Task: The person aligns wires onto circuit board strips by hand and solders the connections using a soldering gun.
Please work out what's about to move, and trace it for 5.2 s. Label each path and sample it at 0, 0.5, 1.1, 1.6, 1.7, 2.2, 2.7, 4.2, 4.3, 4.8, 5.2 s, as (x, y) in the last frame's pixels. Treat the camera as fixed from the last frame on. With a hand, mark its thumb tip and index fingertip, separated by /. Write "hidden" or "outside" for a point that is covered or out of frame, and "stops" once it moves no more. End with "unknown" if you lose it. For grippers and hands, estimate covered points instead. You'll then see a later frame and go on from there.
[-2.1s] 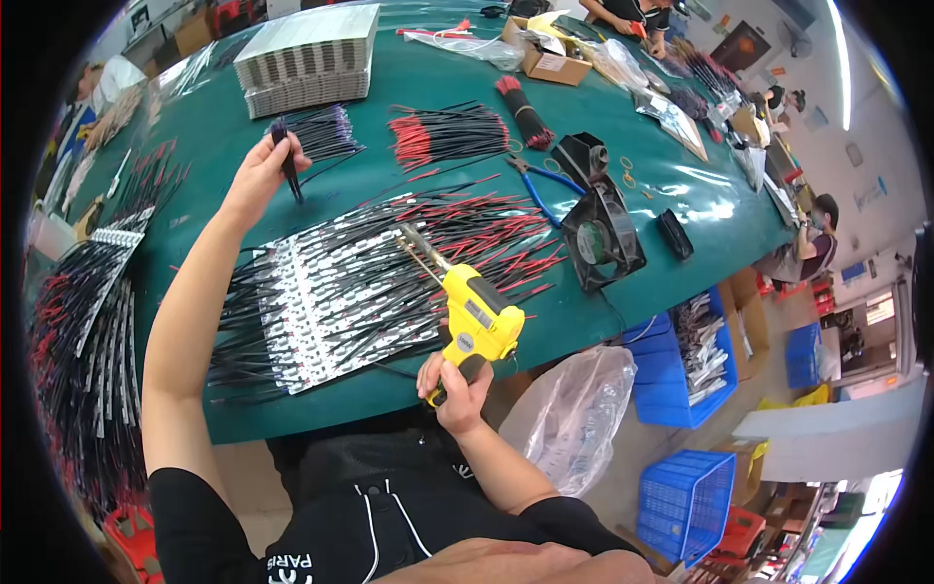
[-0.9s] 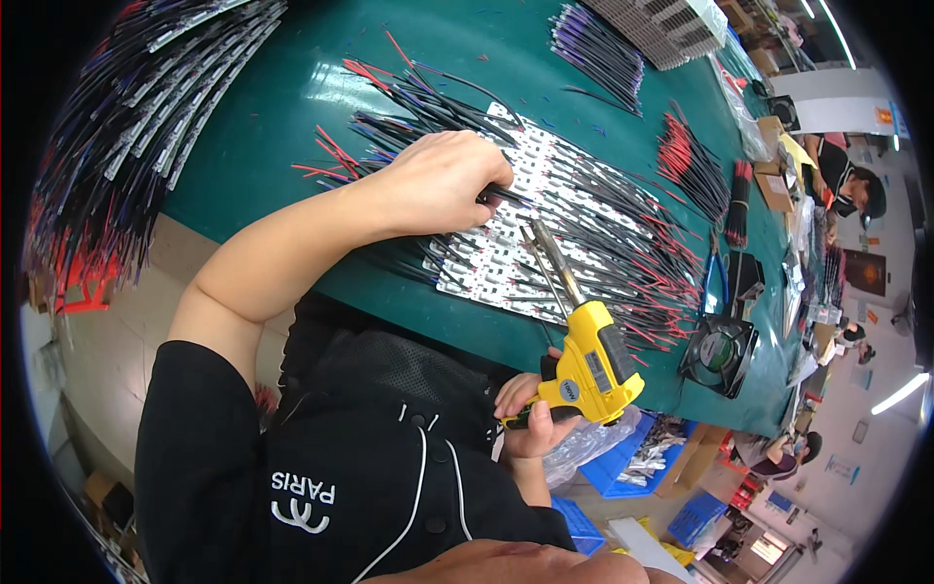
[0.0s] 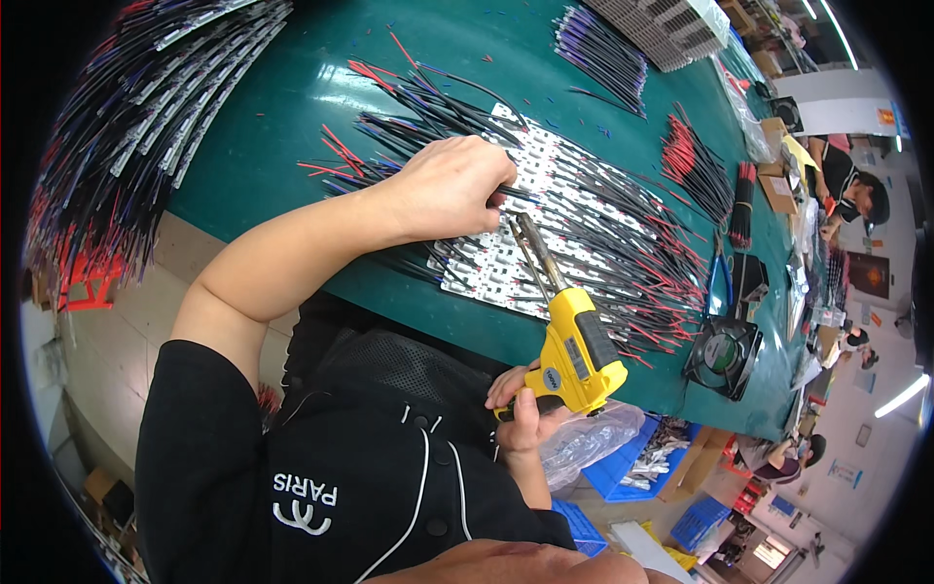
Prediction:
yellow soldering gun: (578, 350) (583, 354) (562, 354) (547, 339) (545, 338) (557, 344) (603, 369) (569, 363) (587, 369) (599, 375) (600, 380)
bunch of black wires with purple tips: (499, 193) (499, 194) (480, 187) (472, 178) (470, 177) (476, 174) (496, 182) (499, 197) (499, 197) (498, 84) (499, 194)
left hand: (485, 214)/(494, 189) (487, 210)/(493, 188) (475, 202)/(471, 183) (476, 197)/(471, 181) (471, 195)/(471, 179) (478, 200)/(475, 182) (488, 199)/(489, 182) (482, 211)/(487, 196) (484, 209)/(484, 193) (495, 103)/(499, 92) (498, 201)/(506, 182)
right hand: (523, 386)/(535, 360) (527, 389)/(549, 346) (509, 394)/(544, 348) (500, 386)/(515, 359) (500, 385)/(516, 355) (509, 384)/(517, 368) (543, 402)/(562, 350) (506, 396)/(538, 352) (527, 402)/(553, 350) (544, 405)/(563, 355) (544, 410)/(563, 359)

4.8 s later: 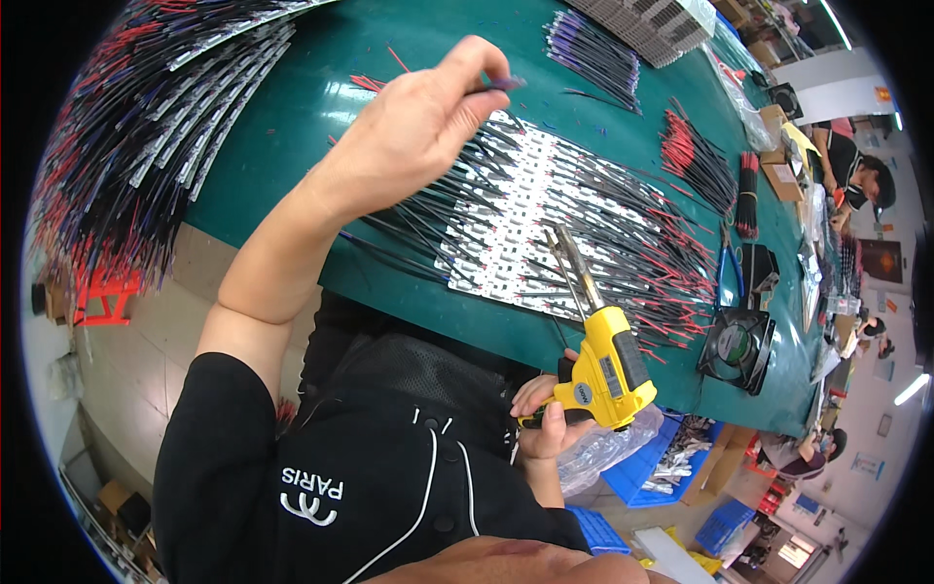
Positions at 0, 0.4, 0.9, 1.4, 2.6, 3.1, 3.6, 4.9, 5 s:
yellow soldering gun: (609, 368) (610, 373) (604, 367) (594, 368) (595, 373) (585, 370) (566, 373) (598, 395) (592, 394)
bunch of black wires with purple tips: (487, 88) (499, 194) (483, 206) (486, 212) (487, 217) (486, 218) (491, 227) (483, 227) (482, 227)
left hand: (486, 105)/(489, 95) (499, 200)/(505, 181) (494, 219)/(496, 199) (484, 226)/(484, 206) (483, 231)/(480, 215) (483, 230)/(482, 220) (482, 236)/(482, 222) stops
right hand: (554, 399)/(573, 350) (554, 404)/(572, 354) (550, 402)/(567, 352) (539, 404)/(559, 354) (540, 410)/(566, 356) (535, 410)/(543, 379) (518, 409)/(528, 384) (545, 425)/(560, 377) (538, 428)/(555, 377)

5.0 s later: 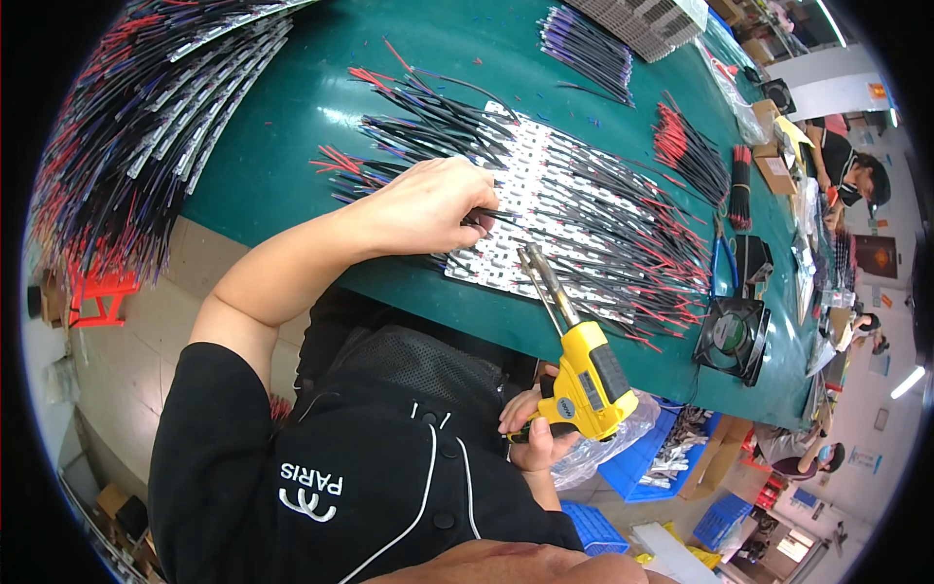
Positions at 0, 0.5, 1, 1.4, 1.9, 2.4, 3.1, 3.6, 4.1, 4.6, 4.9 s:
yellow soldering gun: (590, 381) (574, 369) (587, 377) (583, 378) (570, 375) (588, 385) (600, 388) (578, 390) (568, 383) (574, 386) (584, 390)
bunch of black wires with purple tips: (479, 216) (478, 221) (482, 221) (480, 221) (482, 228) (482, 226) (469, 216) (469, 247) (477, 247) stops
left hand: (476, 231)/(481, 212) (474, 234)/(475, 219) (474, 236)/(474, 221) (473, 235)/(474, 220) (471, 239)/(469, 227) (471, 238)/(478, 220) (472, 218)/(485, 207) (463, 254)/(464, 242) stops
right hand: (537, 416)/(552, 366) (521, 412)/(534, 374) (531, 408)/(548, 361) (532, 414)/(547, 372) (517, 416)/(530, 385) (533, 418)/(554, 366) (547, 420)/(562, 369) (529, 425)/(545, 377) (520, 425)/(529, 394) (520, 425)/(535, 383) (530, 428)/(556, 377)

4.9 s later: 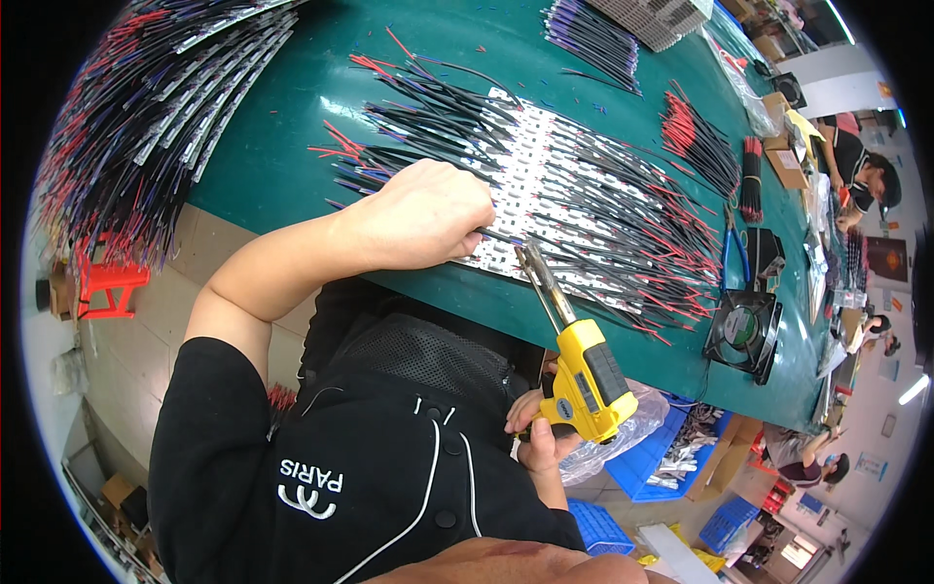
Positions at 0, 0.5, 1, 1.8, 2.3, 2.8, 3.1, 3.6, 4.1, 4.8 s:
yellow soldering gun: (590, 381) (580, 380) (574, 377) (577, 377) (589, 384) (595, 383) (597, 385) (582, 391) (576, 391) (571, 390)
bunch of black wires with purple tips: (486, 234) (478, 223) (478, 225) (475, 225) (482, 228) (393, 74) (478, 267) (458, 255) (467, 258) (476, 262)
left hand: (470, 242)/(465, 226) (473, 237)/(474, 223) (470, 239)/(471, 224) (474, 237)/(470, 222) (472, 239)/(468, 226) (420, 96)/(428, 111) (466, 268)/(469, 260) (465, 260)/(465, 253) stops
right hand: (532, 419)/(561, 367) (532, 419)/(540, 386) (524, 418)/(532, 388) (526, 418)/(540, 380) (528, 422)/(550, 369) (542, 415)/(559, 366) (542, 418)/(561, 368) (531, 427)/(544, 383) (526, 432)/(533, 399) (520, 433)/(544, 383)

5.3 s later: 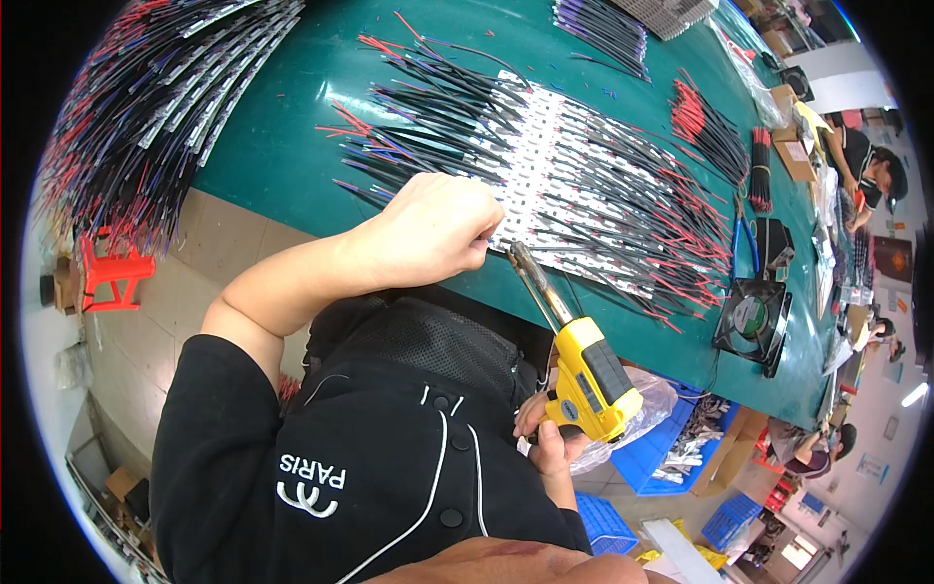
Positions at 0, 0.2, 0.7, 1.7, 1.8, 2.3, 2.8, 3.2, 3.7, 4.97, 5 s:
yellow soldering gun: (591, 380) (589, 378) (580, 377) (587, 378) (585, 378) (579, 376) (607, 376) (694, 364) (727, 352) stops
left hand: (479, 241)/(478, 230) (477, 240)/(475, 231) (481, 239)/(479, 230) (477, 241)/(475, 232) (480, 240)/(478, 231) (482, 243)/(486, 233) (480, 242)/(477, 230) (375, 193)/(378, 181) (538, 263)/(613, 164) (546, 191)/(569, 171) (548, 190)/(570, 172)
right hand: (540, 424)/(556, 377) (542, 422)/(551, 385) (531, 420)/(542, 381) (541, 419)/(549, 382) (541, 418)/(546, 385) (532, 419)/(540, 384) (553, 417)/(565, 365) (654, 391)/(657, 348) (704, 364)/(707, 326) stops

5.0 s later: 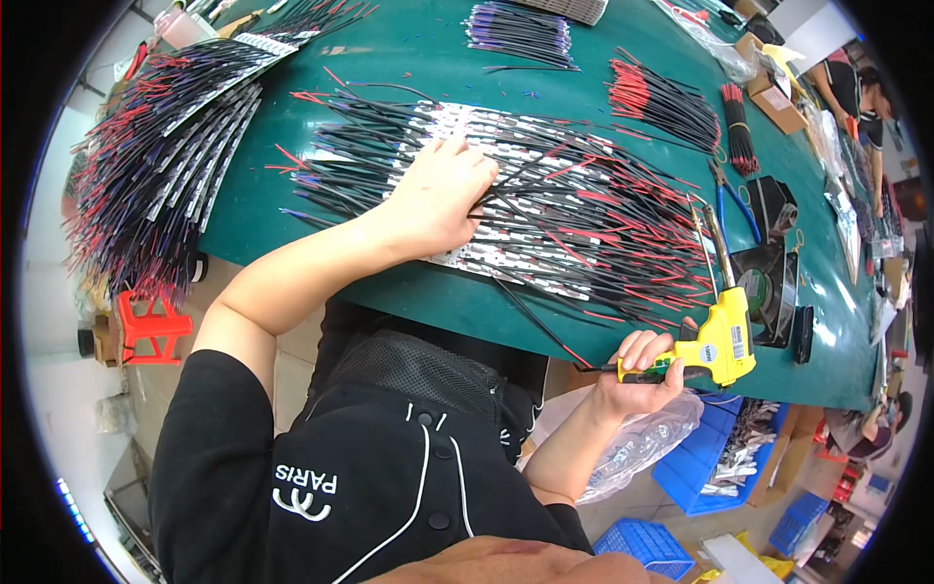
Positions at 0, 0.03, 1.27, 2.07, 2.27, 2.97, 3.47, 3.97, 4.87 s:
left hand: (471, 205)/(485, 179) (472, 203)/(484, 180) (419, 206)/(414, 139) (482, 140)/(506, 117) (458, 78)/(463, 72) (423, 114)/(451, 43) (425, 138)/(417, 95) (523, 65)/(519, 59) (520, 28)/(519, 17)

